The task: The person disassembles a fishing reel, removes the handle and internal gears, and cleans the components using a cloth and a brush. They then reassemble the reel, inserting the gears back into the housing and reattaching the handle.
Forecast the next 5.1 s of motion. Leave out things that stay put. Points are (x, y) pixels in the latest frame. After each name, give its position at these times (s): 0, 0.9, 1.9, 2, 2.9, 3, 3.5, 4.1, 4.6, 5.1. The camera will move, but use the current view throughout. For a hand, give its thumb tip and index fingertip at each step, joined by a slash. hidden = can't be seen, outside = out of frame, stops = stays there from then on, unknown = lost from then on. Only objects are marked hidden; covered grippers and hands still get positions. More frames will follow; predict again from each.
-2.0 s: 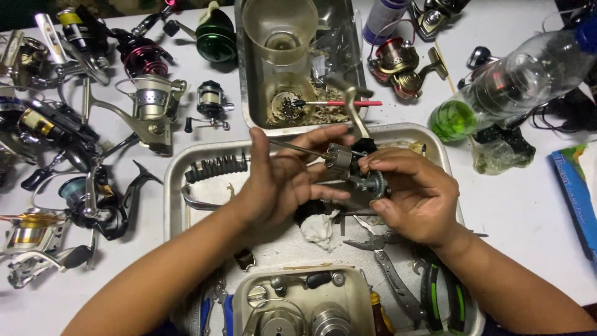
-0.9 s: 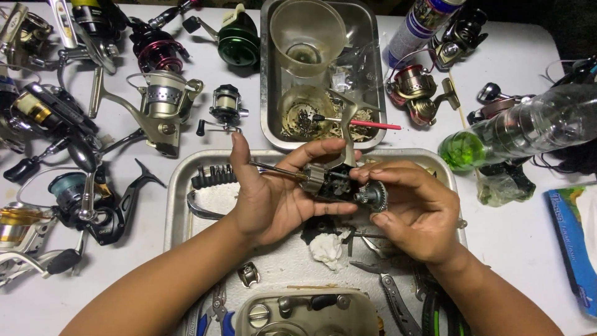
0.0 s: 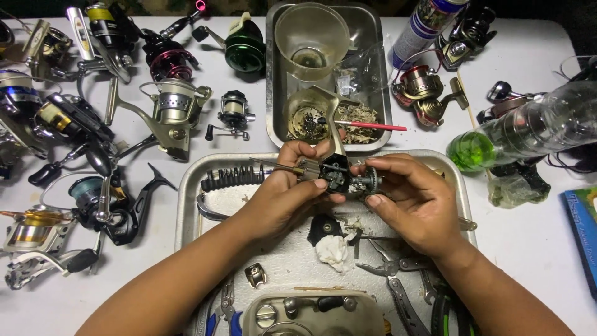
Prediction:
black reel body with silver foot and shaft: (332, 172) (335, 164) (332, 177) (331, 176) (322, 167) (321, 167) (310, 162) (304, 165) (304, 167) (284, 156)
round metal drive gear: (370, 182) (364, 180) (361, 182) (361, 183) (362, 180) (362, 180) (362, 178) (377, 166) (383, 209) (350, 218)
left hand: (323, 183)/(314, 158) (335, 185)/(339, 152) (343, 196)/(346, 159) (341, 193)/(346, 159) (305, 151)/(321, 138) (303, 150)/(320, 136) (288, 143)/(299, 134) (277, 141)/(298, 132) (282, 144)/(300, 137) (257, 134)/(279, 124)
right hand: (370, 199)/(368, 164) (366, 199)/(365, 163) (362, 201)/(360, 167) (362, 202)/(360, 168) (364, 200)/(362, 166) (365, 200)/(363, 165) (365, 197)/(364, 163) (372, 183)/(378, 147) (382, 224)/(381, 198) (353, 235)/(348, 204)

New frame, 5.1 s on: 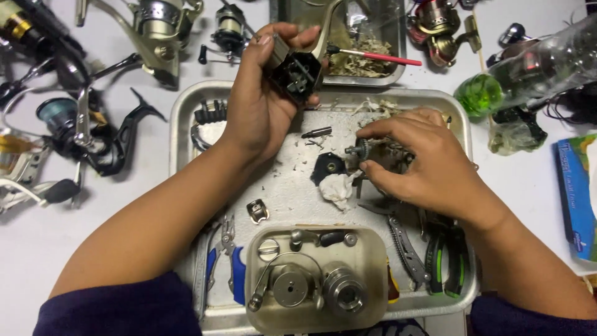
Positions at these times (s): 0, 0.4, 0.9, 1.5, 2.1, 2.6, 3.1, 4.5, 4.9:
round metal drive gear: (360, 150) (332, 164) stops
crumpled white tissue: (336, 189) (336, 189) (336, 189) (337, 204) (414, 161) (418, 138) (421, 144) (390, 174) (385, 195)
left hand: (269, 41)/(293, 34) (277, 44)/(298, 37) (279, 42)/(300, 34) (273, 40)/(297, 34) (270, 38)/(293, 31) (268, 38)/(292, 30) (267, 37)/(291, 32) (267, 37)/(287, 44) (272, 42)/(290, 52)
right hand: (364, 166)/(359, 135) (332, 177)/(324, 156) (336, 184)/(323, 157) (347, 208)/(343, 199) (439, 174)/(433, 161) (447, 148)/(439, 129) (450, 153)/(451, 153) (410, 201)/(402, 185) (393, 222)/(383, 201)

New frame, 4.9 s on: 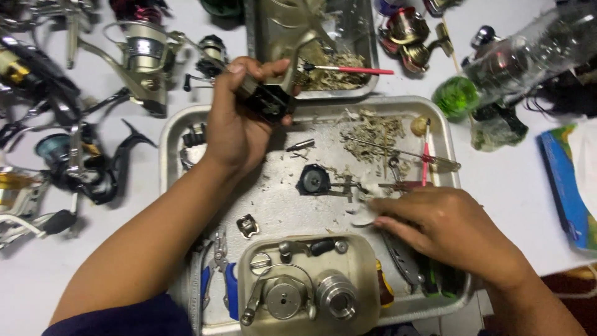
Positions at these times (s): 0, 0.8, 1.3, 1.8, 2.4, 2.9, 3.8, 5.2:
black reel body with silver foot and shaft: (270, 99) (267, 99) (259, 114) (261, 123) (260, 129) (263, 134) (264, 133) (258, 126)
long thin screwdriver: (415, 156) (407, 145) (375, 162) (365, 170) (359, 182) (355, 175) (358, 178) (356, 153)
left hand: (242, 68)/(260, 75) (229, 67)/(249, 78) (218, 78)/(242, 91) (218, 86)/(244, 98) (218, 93)/(242, 108) (225, 101)/(244, 117) (226, 98)/(247, 116) (220, 100)/(240, 112)
right hand: (378, 226)/(367, 207) (421, 158)/(420, 150) (393, 183)/(380, 161) (381, 189)/(368, 168) (372, 192)/(350, 169) (366, 195)/(348, 169) (370, 187)/(352, 173) (365, 160)/(360, 152)

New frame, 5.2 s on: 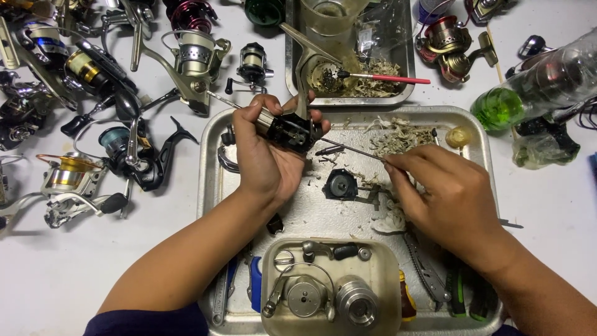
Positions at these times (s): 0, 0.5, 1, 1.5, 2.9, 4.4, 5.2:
black reel body with silver foot and shaft: (293, 130) (295, 131) (295, 133) (295, 132) (294, 130) (282, 121) (304, 135)
long thin screwdriver: (386, 161) (385, 159) (381, 160) (379, 158) (378, 153) (348, 132) (389, 188)
left hand: (260, 103)/(278, 116) (264, 105)/(279, 117) (266, 105)/(281, 116) (264, 103)/(281, 115) (264, 102)/(279, 114) (249, 98)/(268, 106) (273, 105)/(285, 119)
right hand: (395, 168)/(390, 161) (391, 166)/(384, 160) (386, 166)/(382, 159) (384, 164)/(381, 159) (369, 156)/(366, 148) (344, 140)/(341, 137) (381, 162)/(384, 133)

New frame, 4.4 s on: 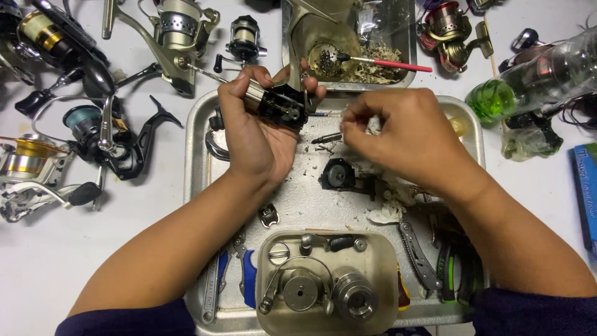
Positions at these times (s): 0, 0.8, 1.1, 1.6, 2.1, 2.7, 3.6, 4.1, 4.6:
black reel body with silver foot and shaft: (284, 105) (306, 122) (317, 131) (317, 135) (313, 121) (328, 132) (341, 142) (342, 145) (306, 130)
long thin screwdriver: (353, 119) (389, 179) stops
left hand: (247, 77)/(268, 87) (274, 86)/(286, 102) (290, 94)/(304, 111) (292, 94)/(305, 112) (287, 86)/(301, 101) (322, 111)/(320, 104) (349, 145)/(349, 120) (348, 160)/(348, 132) (305, 83)/(308, 87)
right hand: (347, 128)/(343, 125) (383, 153)/(386, 121) (349, 136)/(344, 141) (348, 147)/(347, 148) (405, 125)/(399, 128) (430, 112)/(425, 112) (381, 132)/(375, 115) (365, 147)/(361, 142) (417, 101)/(411, 75)

